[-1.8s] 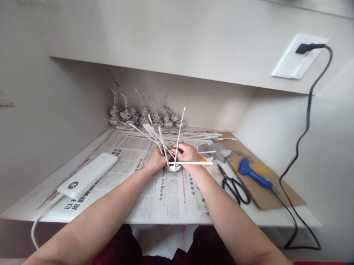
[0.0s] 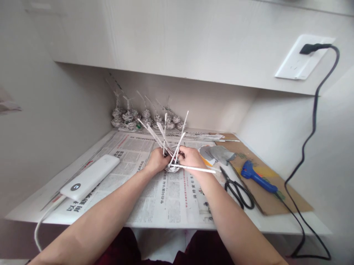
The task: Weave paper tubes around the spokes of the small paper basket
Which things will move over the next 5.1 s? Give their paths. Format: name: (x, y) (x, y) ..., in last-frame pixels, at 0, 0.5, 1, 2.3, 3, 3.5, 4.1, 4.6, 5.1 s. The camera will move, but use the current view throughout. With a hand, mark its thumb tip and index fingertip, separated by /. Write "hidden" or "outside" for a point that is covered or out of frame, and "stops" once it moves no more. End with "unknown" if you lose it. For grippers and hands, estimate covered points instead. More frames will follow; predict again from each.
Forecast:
left hand: (172, 156)/(172, 157) (171, 156)/(174, 154) (168, 154)/(172, 153) (170, 153)/(172, 150) (173, 155)/(173, 153) (175, 160)/(173, 156) (174, 161)/(175, 162) (176, 161)/(176, 156) (173, 158)/(176, 156)
right hand: (180, 155)/(175, 155) (176, 153)/(174, 151) (182, 141)/(183, 150) (180, 146)/(182, 147) (176, 156)/(179, 154) (175, 160)/(179, 158) (177, 161)/(181, 161) (176, 161)/(181, 162) (177, 163)/(180, 161)

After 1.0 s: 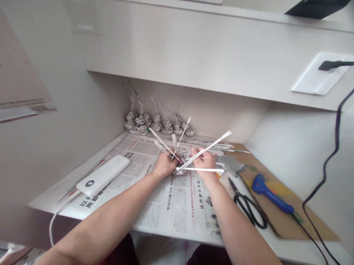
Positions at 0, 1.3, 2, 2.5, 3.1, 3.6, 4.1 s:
small woven paper basket with spokes: (180, 167) (180, 168) (180, 170) (178, 174) stops
left hand: (177, 159)/(180, 159) (178, 159)/(181, 156) (182, 161)/(181, 159) (183, 167)/(182, 163) (183, 168)/(184, 168) (185, 168)/(185, 162) (182, 164)/(185, 163)
right hand: (192, 148)/(192, 157) (189, 153)/(190, 153) (185, 163)/(187, 161) (184, 166)/(186, 165) (185, 168)/(188, 168) (184, 167)/(189, 169) (185, 170)/(188, 168)

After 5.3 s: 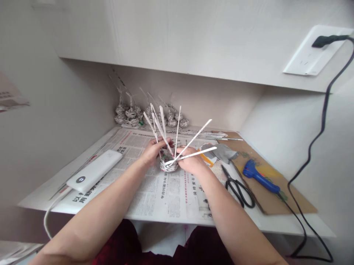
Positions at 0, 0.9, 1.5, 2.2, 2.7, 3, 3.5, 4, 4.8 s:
left hand: (170, 139)/(171, 142) (110, 130)/(134, 122) (170, 153)/(171, 149) (173, 153)/(173, 152) (172, 151)/(170, 153) (169, 149)/(171, 150) (170, 150)/(171, 151) (171, 150)/(170, 151) (173, 148)/(172, 148)
right hand: (178, 157)/(175, 160) (181, 154)/(178, 155) (180, 153)/(177, 155) (177, 157)/(177, 157) (177, 152)/(174, 148) (169, 161)/(170, 155) (172, 158)/(172, 157) (175, 147)/(178, 148) (181, 144)/(182, 146)

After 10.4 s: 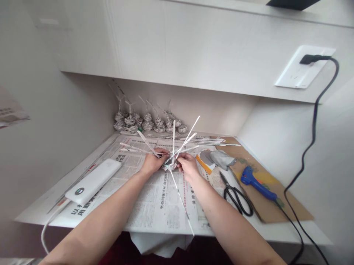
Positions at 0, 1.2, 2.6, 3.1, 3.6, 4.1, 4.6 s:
small woven paper basket with spokes: (170, 164) (171, 164) (154, 162) (153, 160) (155, 163) (156, 165) (160, 173)
right hand: (176, 156)/(177, 156) (177, 157)/(178, 153) (193, 143)/(190, 146) (177, 154)/(176, 157) (177, 157)/(175, 158) (262, 188)/(262, 179) unknown

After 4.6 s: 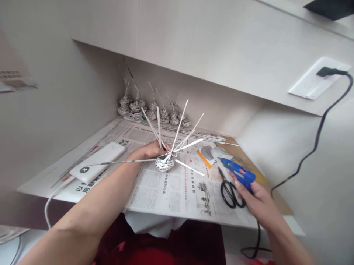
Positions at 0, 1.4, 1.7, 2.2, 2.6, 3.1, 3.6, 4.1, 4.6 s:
blue hot glue gun: hidden (193, 173) (192, 172) (192, 172) (197, 168) (214, 172) (233, 171) (245, 171) (248, 172)

